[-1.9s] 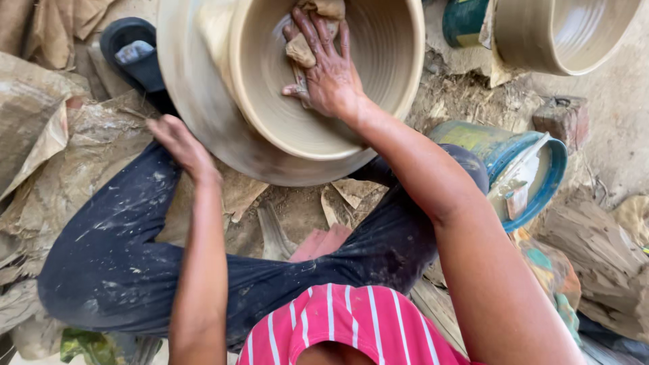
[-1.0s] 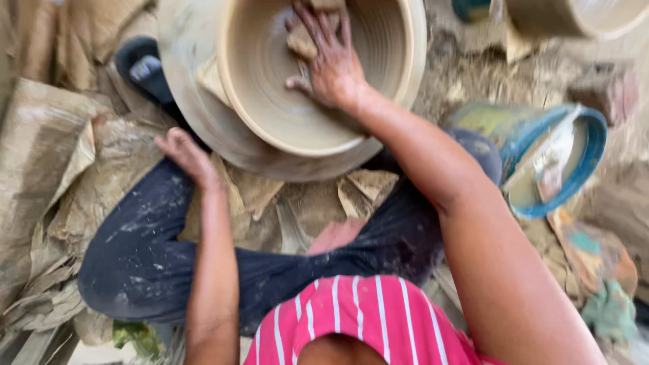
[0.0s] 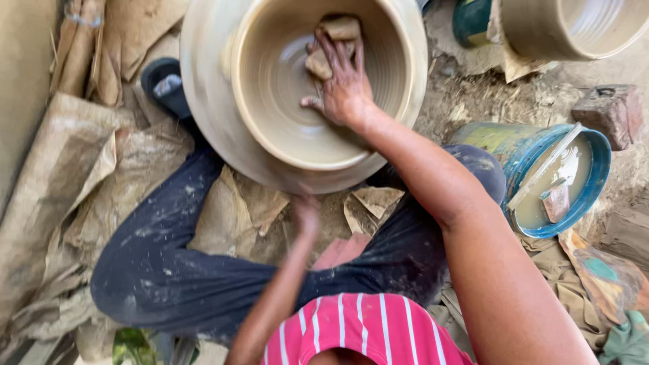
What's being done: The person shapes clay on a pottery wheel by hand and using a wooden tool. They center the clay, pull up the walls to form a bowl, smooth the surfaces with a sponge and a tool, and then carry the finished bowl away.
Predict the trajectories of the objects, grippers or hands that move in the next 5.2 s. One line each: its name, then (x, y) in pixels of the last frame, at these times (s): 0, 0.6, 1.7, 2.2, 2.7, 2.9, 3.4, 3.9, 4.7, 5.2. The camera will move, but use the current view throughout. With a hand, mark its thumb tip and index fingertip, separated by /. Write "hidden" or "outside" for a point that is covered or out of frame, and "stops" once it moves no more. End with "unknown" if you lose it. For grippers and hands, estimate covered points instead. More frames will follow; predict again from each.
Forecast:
round pottery wheel: (213, 96) (222, 110) (220, 80) (187, 47) (308, 133) (319, 125) (421, 173) stops
clay-soaked smoothing cloth: (330, 49) (333, 50) (344, 62) outside outside (592, 190) hidden hidden outside outside
left hand: (311, 186)/(301, 174) (284, 172)/(275, 171) (214, 125)/(204, 123) (229, 142)/(206, 143) (234, 136)/(209, 139) (215, 140)/(187, 140) (585, 145)/(608, 122) outside outside outside
right hand: (300, 98)/(313, 50) (303, 101)/(312, 56) (320, 109)/(322, 66) outside outside (595, 196)/(603, 193) (519, 168)/(513, 165) (520, 169)/(525, 161) outside (579, 201)/(585, 199)

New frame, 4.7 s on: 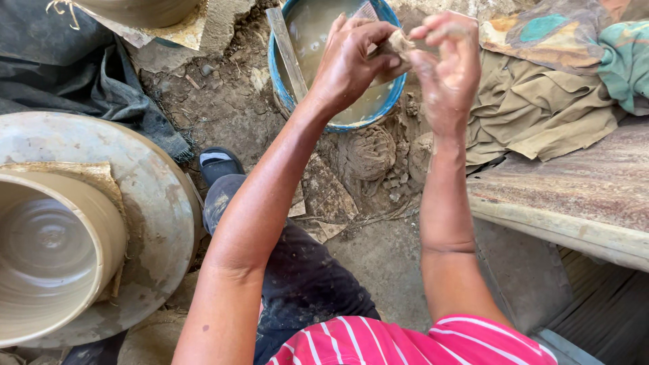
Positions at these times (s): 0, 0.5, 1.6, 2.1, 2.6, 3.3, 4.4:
round pottery wheel: (154, 233) (154, 233) (154, 233) (154, 233) (154, 233) (154, 233) outside
clay-soaked smoothing cloth: (399, 46) (373, 14) hidden (171, 59) outside outside outside
left hand: (392, 65)/(399, 31) (372, 21)/(375, 6) unknown
right hand: (412, 53)/(416, 41) (338, 69)/(339, 62) (339, 89)/(325, 84) (339, 145)/(348, 118) outside outside outside

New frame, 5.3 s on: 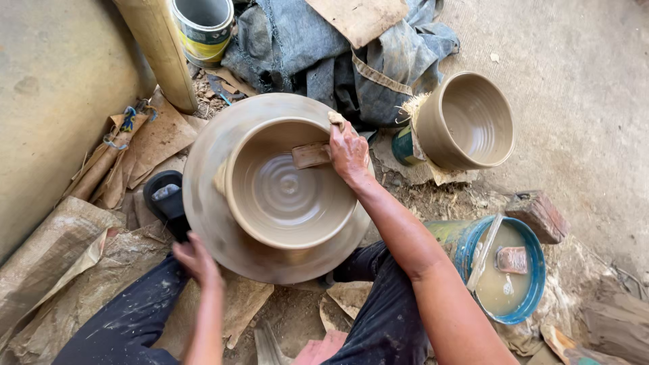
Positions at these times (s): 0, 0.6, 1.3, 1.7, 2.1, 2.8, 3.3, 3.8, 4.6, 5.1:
round pottery wheel: (208, 203) (207, 195) (201, 191) (212, 220) (218, 221) (230, 233) (224, 220) (226, 223) (229, 233) (224, 229)
clay-soaked smoothing cloth: (316, 152) (322, 146) (317, 145) (319, 145) (324, 149) (327, 150) (329, 143) (327, 150) (329, 160) (328, 149)
left hand: (193, 234)/(176, 246) (245, 263)/(233, 266) (282, 269)/(277, 273) (302, 274)/(279, 272) (298, 262)/(280, 258) (215, 247)/(200, 259) (231, 249)/(234, 252) (278, 261)/(255, 263) (239, 257)/(233, 264) (257, 257)/(244, 262)
right hand: (326, 145)/(334, 122) (339, 134)/(344, 129) (331, 145)/(341, 138) (332, 144)/(345, 139) (335, 145)/(347, 135) (341, 140)/(354, 140) (344, 137)/(356, 139) (339, 146)/(350, 141) (341, 154)/(350, 141) (344, 146)/(356, 142)

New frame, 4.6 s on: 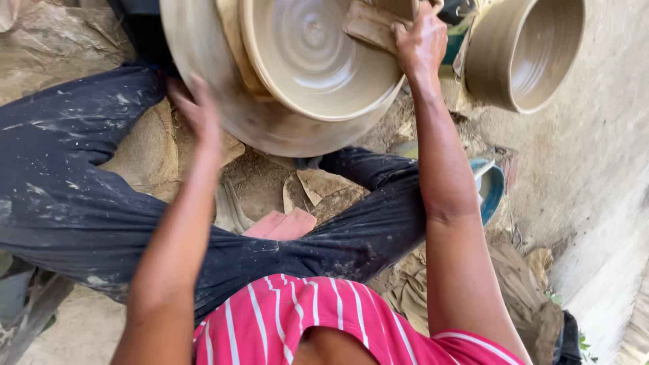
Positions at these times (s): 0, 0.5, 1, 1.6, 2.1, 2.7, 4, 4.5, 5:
round pottery wheel: (208, 71) (202, 63) (198, 57) (200, 41) (208, 56) (198, 35) (190, 25) (175, 32) (175, 32)
wide wet clay bowl: (324, 46) (327, 36) (329, 16) (329, 25) (329, 40) (325, 29) hidden (321, 21) (321, 21)
clay-soaked smoothing cloth: (375, 25) (378, 10) outside (389, 3) outside outside hidden hidden (487, 254)
left hand: (221, 107)/(207, 112) (246, 115)/(224, 115) (271, 123)/(254, 109) (244, 111)/(228, 108) (229, 107)/(222, 110) (253, 124)/(230, 127) (277, 168)/(268, 158) (261, 167)/(254, 159) (252, 172)/(248, 164)
right hand: (395, 24)/(415, 10) (400, 15)/(419, 16) outside/(418, 3) (404, 10)/(423, 11) (404, 13)/(424, 5) (407, 10)/(428, 4) unknown

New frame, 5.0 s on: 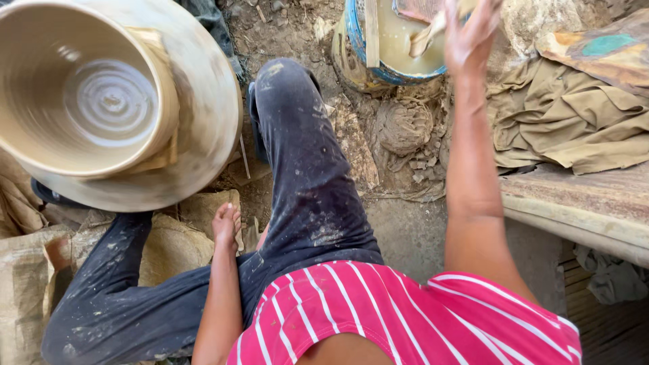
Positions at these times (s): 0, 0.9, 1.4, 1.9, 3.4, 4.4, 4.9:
round pottery wheel: (205, 117) (222, 128) (195, 156) stops
wide wet clay bowl: (81, 89) (81, 89) (81, 89) (71, 106) (78, 106) (74, 109) (70, 105)
clay-soaked smoothing cloth: (428, 35) (433, 60) stops
flat wooden stick: (371, 30) (367, 1) (261, 29) (153, 57) (153, 81) stops
left hand: (232, 206)/(230, 202) (99, 170)/(102, 171) (127, 106)/(131, 92) (103, 42)/(130, 57) (125, 54)/(132, 78) (142, 60)/(151, 93) (125, 47)/(132, 65)
right hand: (429, 3)/outside (383, 36)/(385, 27) (216, 30)/(221, 36) (183, 78)/(170, 61) (193, 98)/(178, 84) (199, 104)/(176, 85) (193, 104)/(180, 84)

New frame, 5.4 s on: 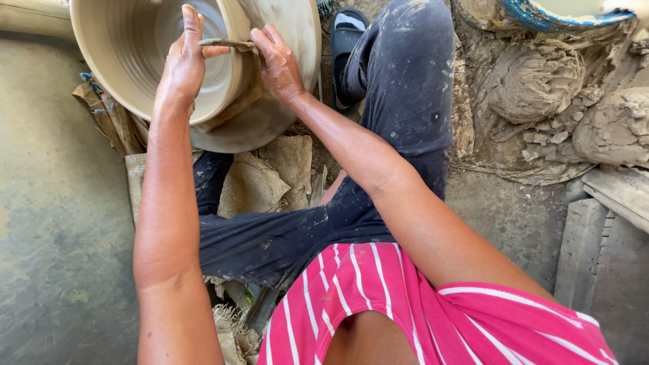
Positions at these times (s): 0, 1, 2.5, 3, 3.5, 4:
round pottery wheel: (264, 120) (264, 120) (264, 120) (214, 121) (186, 99) (189, 99)
wide wet clay bowl: (162, 53) (173, 42) stops
flat wooden stick: (227, 44) hidden outside outside stops
left hand: (186, 9)/(197, 14) (402, 39)/(413, 32) (218, 108)/(180, 86) (182, 128)/(186, 126) (170, 121)/(169, 122) (166, 120)/(164, 120)
right hand: (262, 56)/(251, 38) (420, 21)/(410, 21) outside outside outside unknown

